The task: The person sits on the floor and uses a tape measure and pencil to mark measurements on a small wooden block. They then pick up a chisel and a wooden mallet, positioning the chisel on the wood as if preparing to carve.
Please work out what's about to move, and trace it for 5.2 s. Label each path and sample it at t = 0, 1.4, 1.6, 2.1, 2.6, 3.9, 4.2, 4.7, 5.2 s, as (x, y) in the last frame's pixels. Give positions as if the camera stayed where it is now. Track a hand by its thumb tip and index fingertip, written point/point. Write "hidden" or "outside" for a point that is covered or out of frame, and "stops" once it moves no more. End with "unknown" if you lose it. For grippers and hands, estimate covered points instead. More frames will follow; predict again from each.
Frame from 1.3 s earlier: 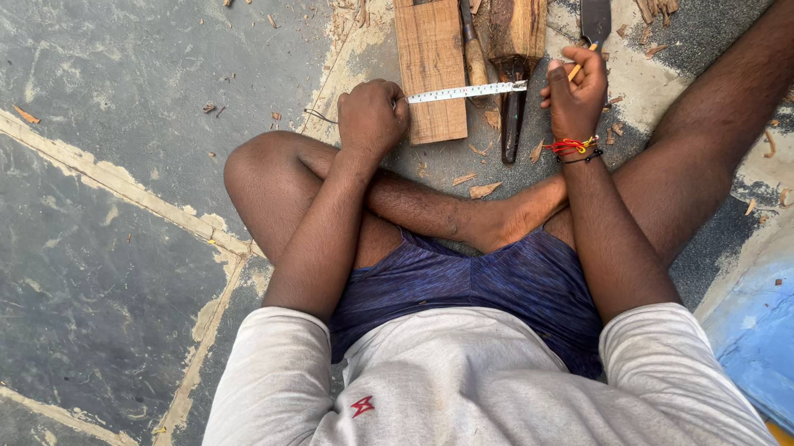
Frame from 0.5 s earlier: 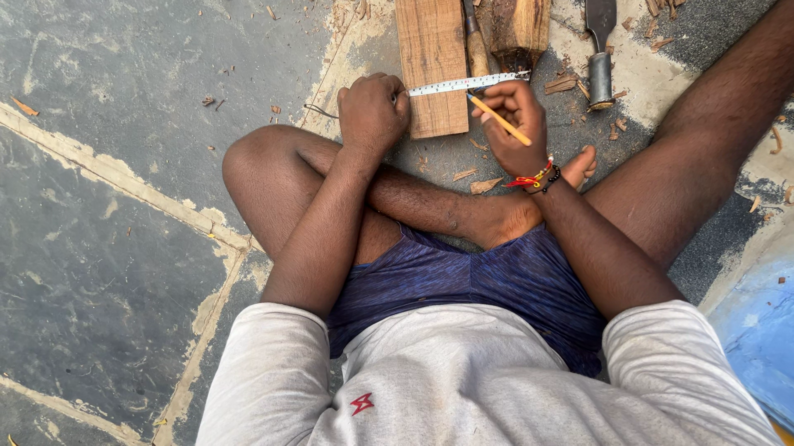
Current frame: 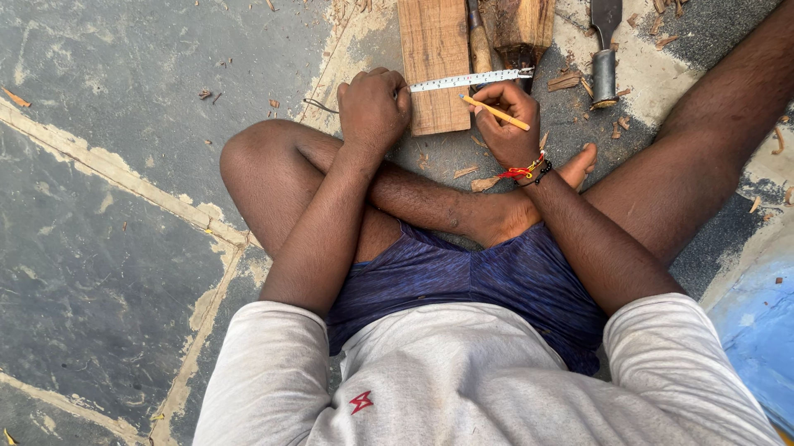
yellow pencil: (496, 113) (501, 114) (499, 115) (501, 114) (501, 110) (501, 103) (497, 100) stops

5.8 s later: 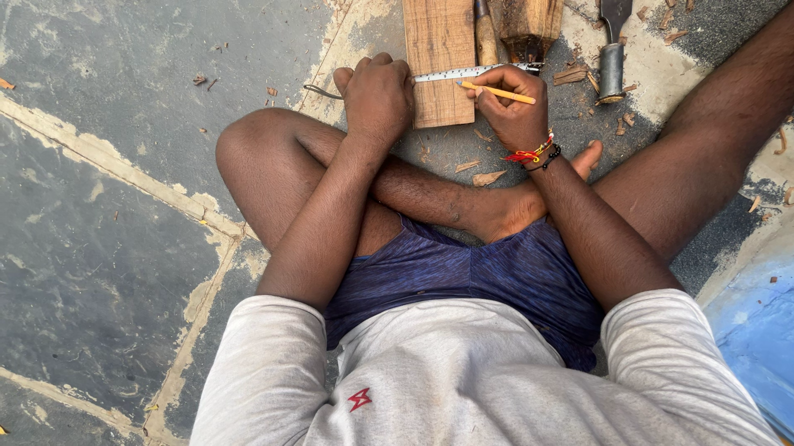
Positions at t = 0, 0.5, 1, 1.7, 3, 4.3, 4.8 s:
white tape measure: (454, 73) (452, 74) (446, 75) (446, 76) (424, 71) (408, 69) (409, 65)
yellow pencil: (498, 92) (498, 91) (497, 88) (496, 90) (549, 75) (497, 60) (496, 60)
left hand: (404, 78)/(402, 83) (403, 78)/(402, 82) (406, 78)/(402, 81) (404, 79)/(401, 82) (367, 82)/(366, 86) (345, 86)/(348, 84) (349, 85)/(350, 81)
right hand: (482, 89)/(475, 83) (482, 87)/(475, 82) (483, 85)/(474, 81) (482, 85)/(474, 82) (528, 56)/(522, 42) (468, 51)/(476, 42) (466, 47)/(473, 42)

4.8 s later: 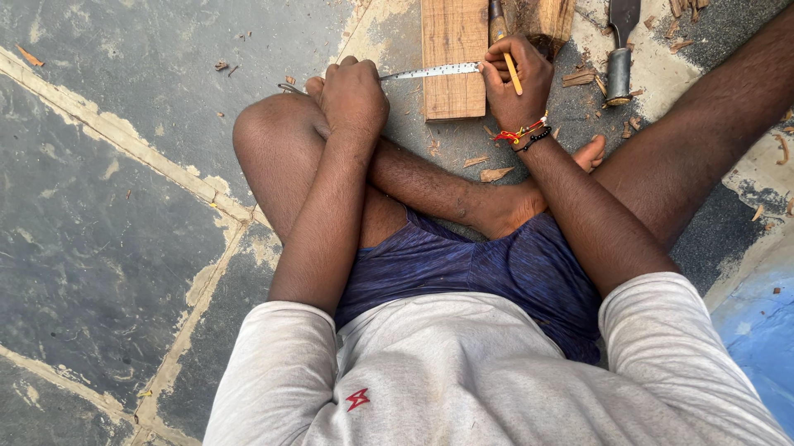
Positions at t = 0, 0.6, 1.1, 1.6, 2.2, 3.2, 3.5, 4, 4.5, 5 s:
white tape measure: (427, 72) (441, 72) (404, 28) (431, 36) (456, 98) (468, 97) (469, 98) (469, 96) (460, 94) (456, 94)
yellow pencil: (512, 72) (516, 76) (483, 78) (451, 106) (554, 102) (542, 108) (542, 107) (537, 109) (505, 122) (499, 114)
notched wooden block: (454, 47) (454, 47) (450, 49) (424, 103) (436, 108) stops
left hand: (366, 88)/(367, 85) (394, 77)/(397, 81) (389, 46)/(396, 50) (397, 48)/(404, 51) (423, 86)/(425, 91) (437, 84)/(439, 88) (442, 86)/(442, 88) (437, 85)/(438, 90) stops
right hand: (483, 58)/(491, 53) (489, 57)/(494, 53) (433, 107)/(494, 46) (463, 156)/(438, 82) (530, 86)/(525, 87) (510, 100)/(517, 102) (512, 101)/(519, 100) (511, 102)/(518, 100) (491, 115)/(495, 103) (484, 108)/(487, 107)

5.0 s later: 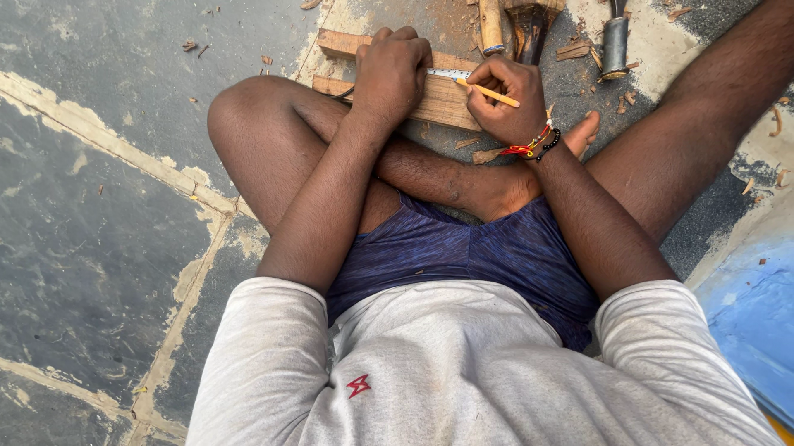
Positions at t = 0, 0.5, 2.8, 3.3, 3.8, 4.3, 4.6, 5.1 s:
white tape measure: (443, 73) (443, 73) hidden hidden hidden hidden (376, 32) (463, 95)
yellow pencil: (488, 92) (490, 90) (494, 87) (466, 106) (464, 97) (506, 74) (547, 59) (522, 85)
notched wooden block: (427, 90) (427, 90) (427, 90) (396, 98) (384, 90) (397, 72) stops
right hand: (472, 87)/(475, 85) (472, 84)/(477, 84) (457, 115)/(473, 79) (441, 147)/(453, 96) (440, 140)/(450, 89) (477, 85)/(487, 63) (531, 42)/(522, 41) (497, 66)/(495, 67)

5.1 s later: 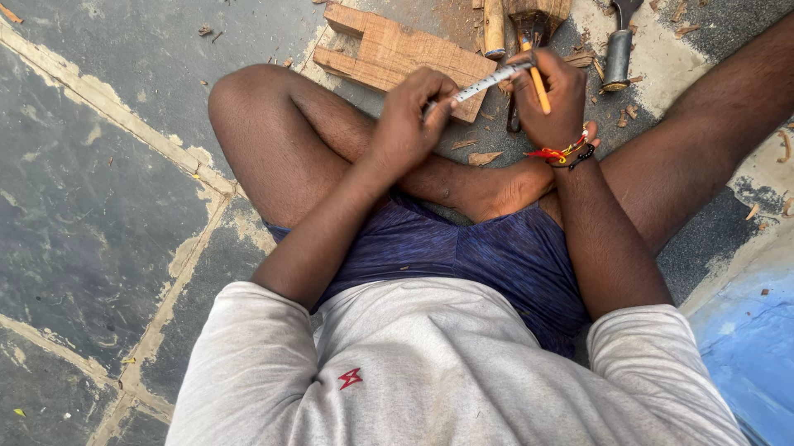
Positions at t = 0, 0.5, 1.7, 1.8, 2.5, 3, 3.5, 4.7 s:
white tape measure: (476, 87) (443, 103) (451, 99) stops
yellow pencil: (537, 81) (542, 81) (516, 119) (503, 118) (505, 118) (507, 115) (505, 117) (538, 99)
left hand: (449, 98)/(449, 100) (417, 88)/(414, 92) (420, 81)/(416, 88) (422, 81)/(418, 86) (425, 80)/(425, 83) (424, 82)/(423, 83) (425, 81)/(423, 83) (440, 85)/(436, 85)
right hand: (513, 59)/(511, 60) (521, 65)/(515, 64) (495, 107)/(499, 98) (486, 106)/(494, 98) (484, 100)/(495, 95) (486, 99)/(497, 93) (485, 99)/(494, 95) (523, 75)/(520, 73)

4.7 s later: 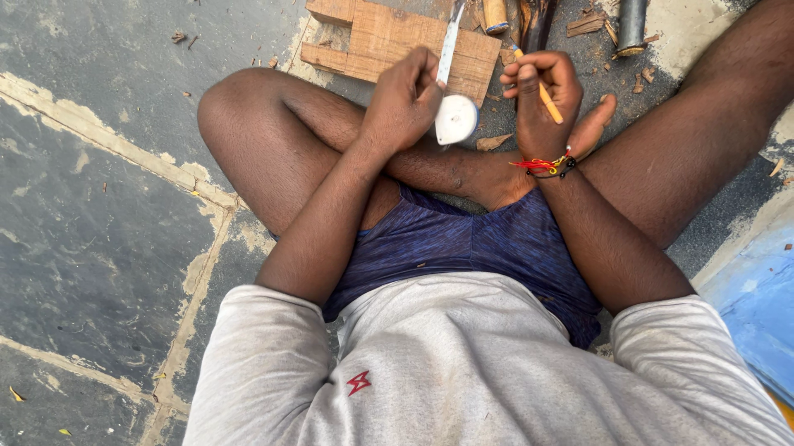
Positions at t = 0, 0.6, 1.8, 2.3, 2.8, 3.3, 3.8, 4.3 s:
white tape measure: (452, 99) (436, 86) (413, 64) (422, 55) (415, 64) (410, 59) (413, 54) (416, 54)
yellow pencil: (541, 89) (523, 96) (519, 98) (508, 96) (501, 90) (505, 88) (462, 60) (450, 49)
notched wooden block: (399, 45) (399, 45) (399, 45) (399, 45) (423, 44) (422, 37) (430, 16) (432, 7)
left hand: (436, 83)/(432, 83) (431, 92)/(427, 98) (389, 59)/(385, 59) (398, 52)/(400, 53) (400, 58)/(401, 59) (401, 59)/(398, 63) (407, 56)/(407, 59) (405, 58)/(404, 54)
right hand: (523, 67)/(520, 63) (493, 78)/(491, 74) (499, 85)/(498, 76) (486, 87)/(487, 74) (482, 81)/(486, 61) (485, 66)/(478, 66) (439, 43)/(436, 37) (433, 43)/(434, 46)

